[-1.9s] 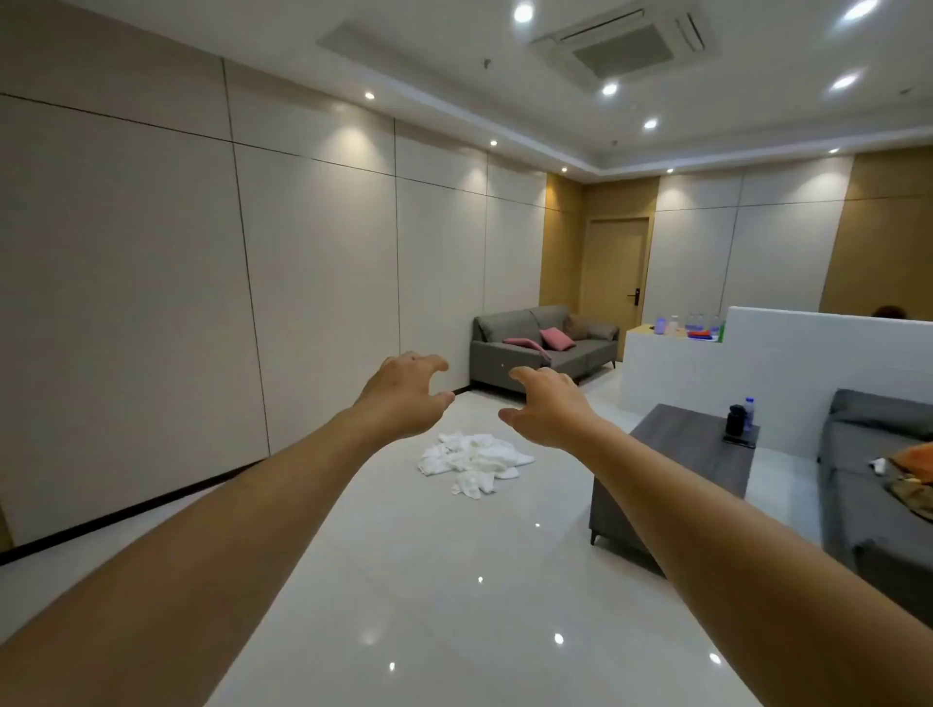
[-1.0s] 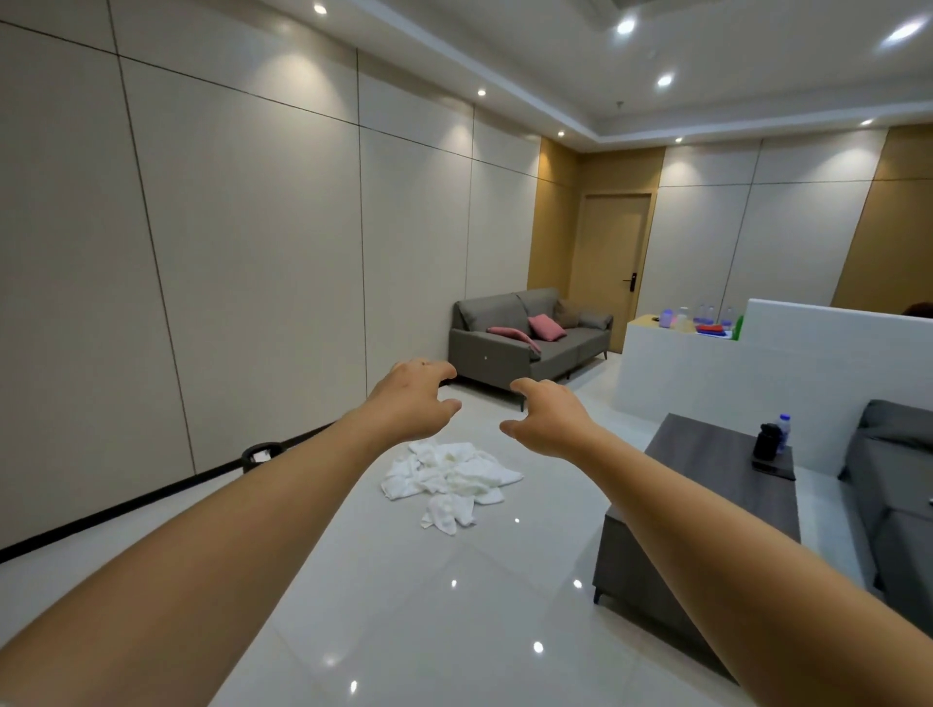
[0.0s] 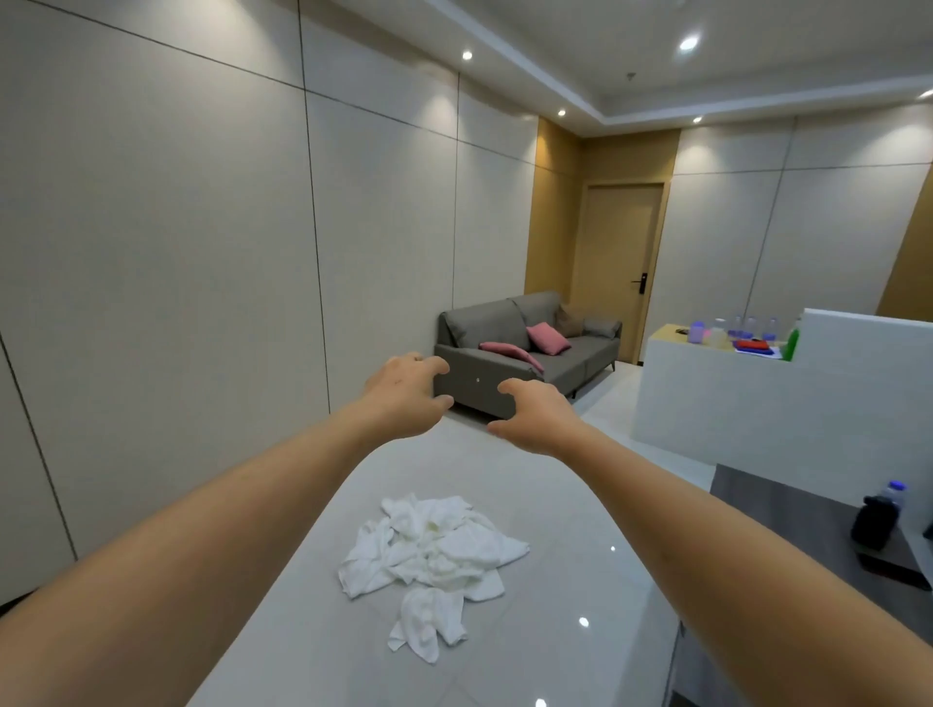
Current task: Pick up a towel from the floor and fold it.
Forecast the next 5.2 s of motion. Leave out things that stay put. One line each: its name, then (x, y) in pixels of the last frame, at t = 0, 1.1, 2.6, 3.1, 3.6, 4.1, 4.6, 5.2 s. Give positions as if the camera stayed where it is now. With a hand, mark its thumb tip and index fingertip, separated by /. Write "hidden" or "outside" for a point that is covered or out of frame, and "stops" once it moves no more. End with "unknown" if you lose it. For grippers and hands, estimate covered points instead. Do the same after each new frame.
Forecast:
white towel: (427, 621) (427, 621) (431, 612) (431, 566) (453, 452) (482, 379) (535, 393) (644, 446)
left hand: (450, 393)/(444, 362) (412, 442)/(411, 437) (408, 607)/(406, 611) (414, 560)/(413, 564) (453, 433)/(459, 430) (503, 361)/(504, 360) (560, 357)/(561, 353) (647, 368)/(642, 366)
right hand: (491, 422)/(501, 382) (441, 462)/(453, 456) (426, 631)/(433, 634) (431, 578)/(433, 577) (465, 434)/(463, 435) (509, 351)/(510, 345) (586, 349)/(588, 346) (742, 375)/(742, 377)

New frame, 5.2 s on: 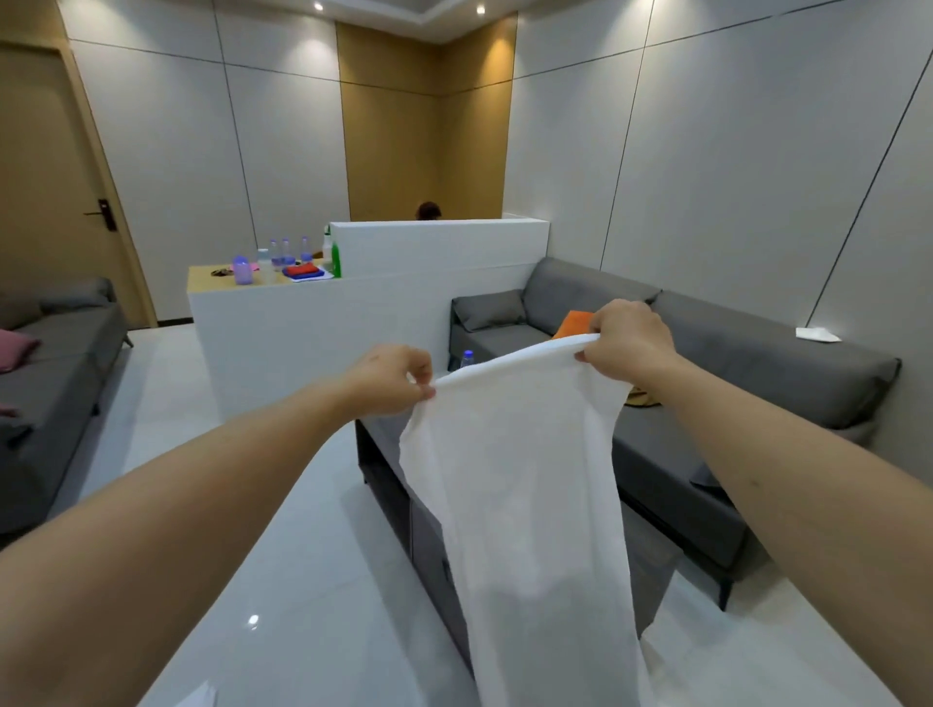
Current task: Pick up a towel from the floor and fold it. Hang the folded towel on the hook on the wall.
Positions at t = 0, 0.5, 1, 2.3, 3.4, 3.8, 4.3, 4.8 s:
white towel: (532, 525) (479, 404) (453, 299) (579, 499) (513, 537) (514, 526) (543, 479) (468, 416)
left hand: (432, 387)/(424, 388) (426, 322)/(425, 315) (408, 231)/(402, 231) (526, 506)/(525, 508) (537, 604)/(529, 603) (526, 597)/(526, 595) (495, 479)/(495, 474) (394, 402)/(396, 400)
right hand: (585, 348)/(595, 353) (526, 302)/(533, 299) (497, 230)/(501, 230) (615, 463)/(618, 464) (577, 572)/(572, 572) (585, 560)/(580, 563) (560, 454)/(554, 453) (469, 356)/(456, 360)

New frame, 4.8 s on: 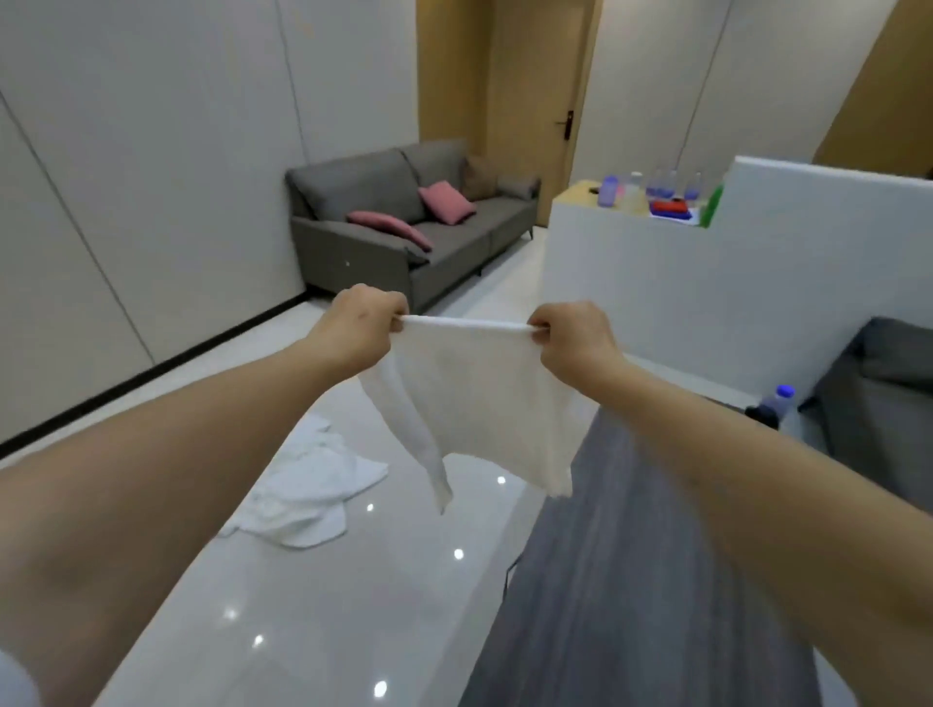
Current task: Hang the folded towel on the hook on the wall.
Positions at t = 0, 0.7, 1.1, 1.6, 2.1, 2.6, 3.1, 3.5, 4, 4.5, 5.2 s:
white towel: (481, 396) outside hidden hidden hidden hidden hidden hidden hidden hidden hidden
left hand: (379, 317)/(393, 319) outside unknown
right hand: (550, 333)/(532, 329) outside unknown

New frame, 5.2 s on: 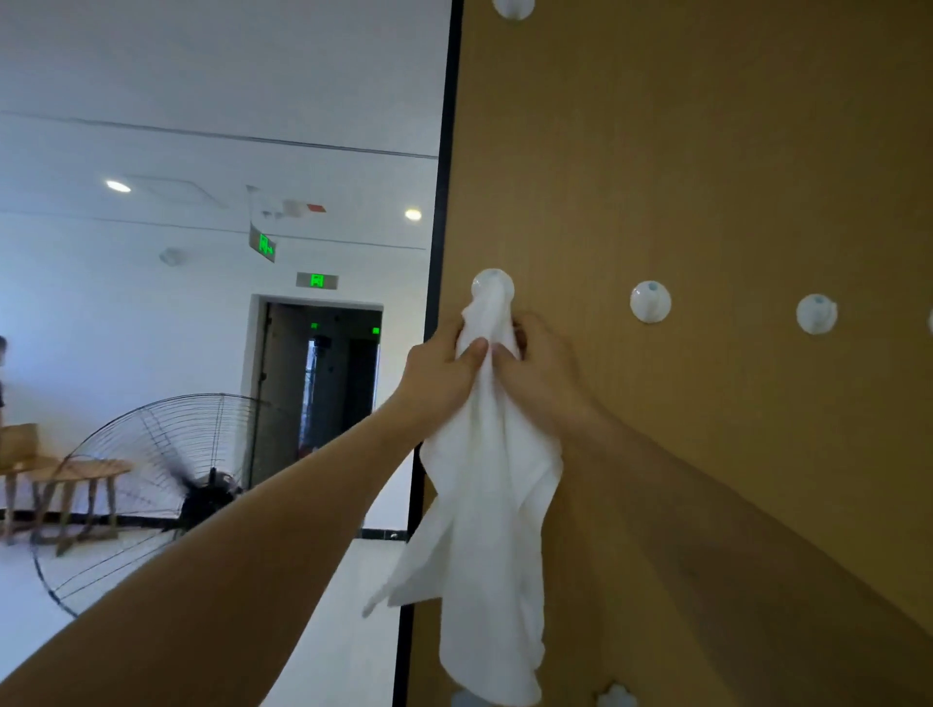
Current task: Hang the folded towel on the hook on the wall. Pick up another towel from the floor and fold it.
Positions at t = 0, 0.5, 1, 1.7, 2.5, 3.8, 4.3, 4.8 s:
white towel: (485, 496) (456, 486) (443, 457) hidden hidden hidden hidden hidden
left hand: (480, 336)/(472, 316) (456, 397)/(448, 365) (715, 490)/(688, 427) unknown
right hand: (493, 340)/(492, 333) (494, 424)/(527, 402) (829, 586)/(863, 465) unknown

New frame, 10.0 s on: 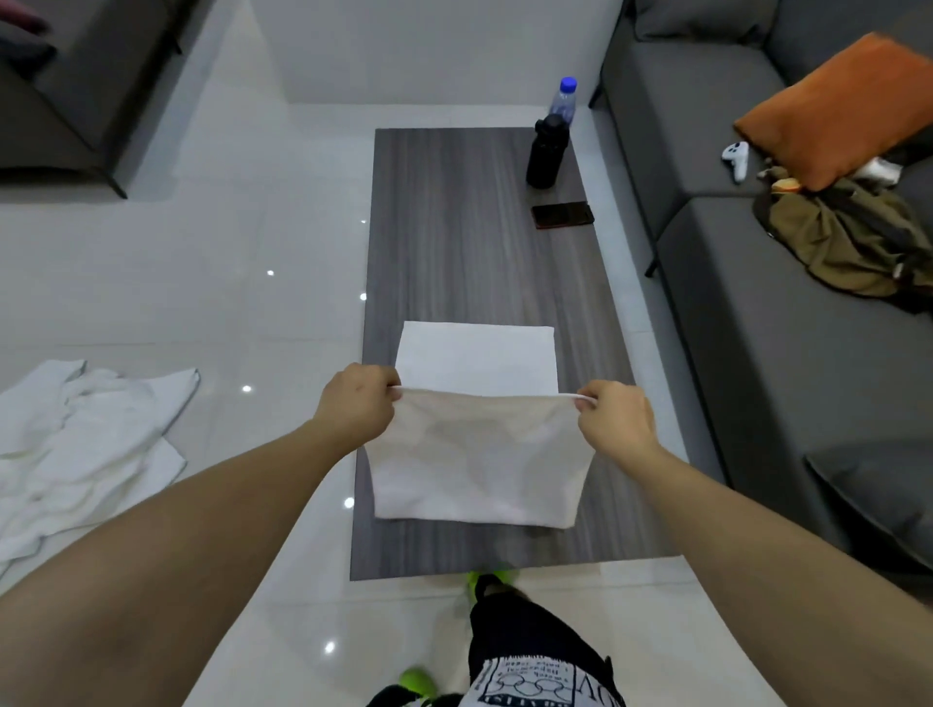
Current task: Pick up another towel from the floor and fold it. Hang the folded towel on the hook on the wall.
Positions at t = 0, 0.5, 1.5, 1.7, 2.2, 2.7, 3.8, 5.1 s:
white towel: (478, 434) (482, 378) (475, 390) (470, 379) (310, 423) hidden hidden hidden
left hand: (386, 384)/(390, 396) (431, 354)/(432, 350) (429, 483)/(435, 472) (418, 452)/(427, 436) (138, 380)/(165, 341) unknown
right hand: (588, 401)/(579, 409) (546, 370)/(545, 364) (531, 487)/(521, 474) (526, 457)/(516, 440) (385, 321)/(365, 302) unknown

